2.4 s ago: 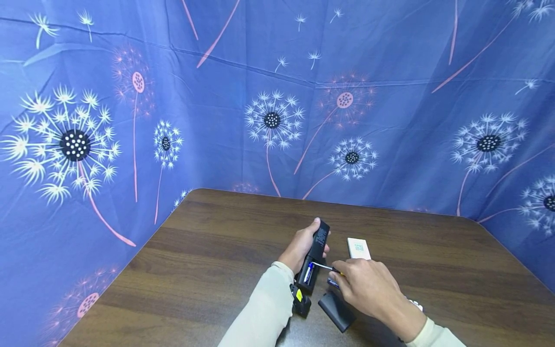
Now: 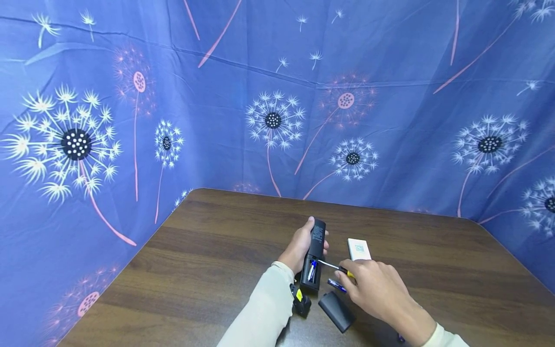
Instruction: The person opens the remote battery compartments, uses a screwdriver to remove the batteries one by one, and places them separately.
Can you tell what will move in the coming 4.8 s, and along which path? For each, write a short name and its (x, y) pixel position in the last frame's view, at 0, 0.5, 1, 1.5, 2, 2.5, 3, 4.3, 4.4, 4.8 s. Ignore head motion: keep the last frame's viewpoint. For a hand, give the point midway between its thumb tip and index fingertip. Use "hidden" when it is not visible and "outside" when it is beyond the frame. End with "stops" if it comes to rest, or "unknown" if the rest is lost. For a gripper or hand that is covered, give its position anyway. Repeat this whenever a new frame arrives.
yellow and black screwdriver: (346, 272) (344, 272) (345, 272) (349, 271) (355, 277) (361, 287) (362, 290) (382, 283) (384, 284) (403, 282)
blue and silver battery: (312, 271) (313, 272) (312, 273) (313, 272) (317, 274) (320, 278) (322, 295) hidden hidden hidden
black battery cover: (336, 311) (336, 311) (336, 311) (336, 311) (336, 311) (336, 311) (341, 316) (354, 325) stops
right hand: (345, 276) (342, 276) (342, 276) (344, 275) (351, 282) (358, 293) (358, 297) (378, 290) (381, 290) (397, 287)

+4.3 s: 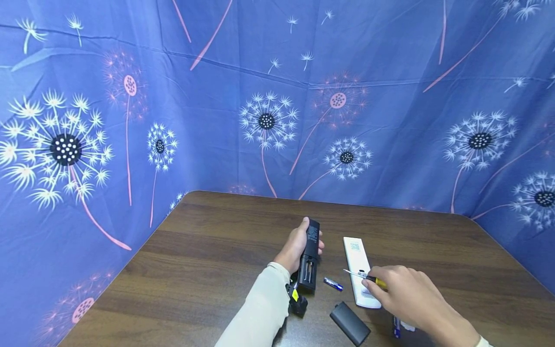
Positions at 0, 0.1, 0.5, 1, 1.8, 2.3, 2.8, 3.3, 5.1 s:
yellow and black screwdriver: (376, 280) (379, 281) (397, 279) (409, 278) (425, 272) (436, 270) (439, 269) (438, 268) (461, 304)
right hand: (372, 288) (376, 288) (391, 284) (406, 282) (425, 276) (437, 270) (441, 269) (443, 272) unknown

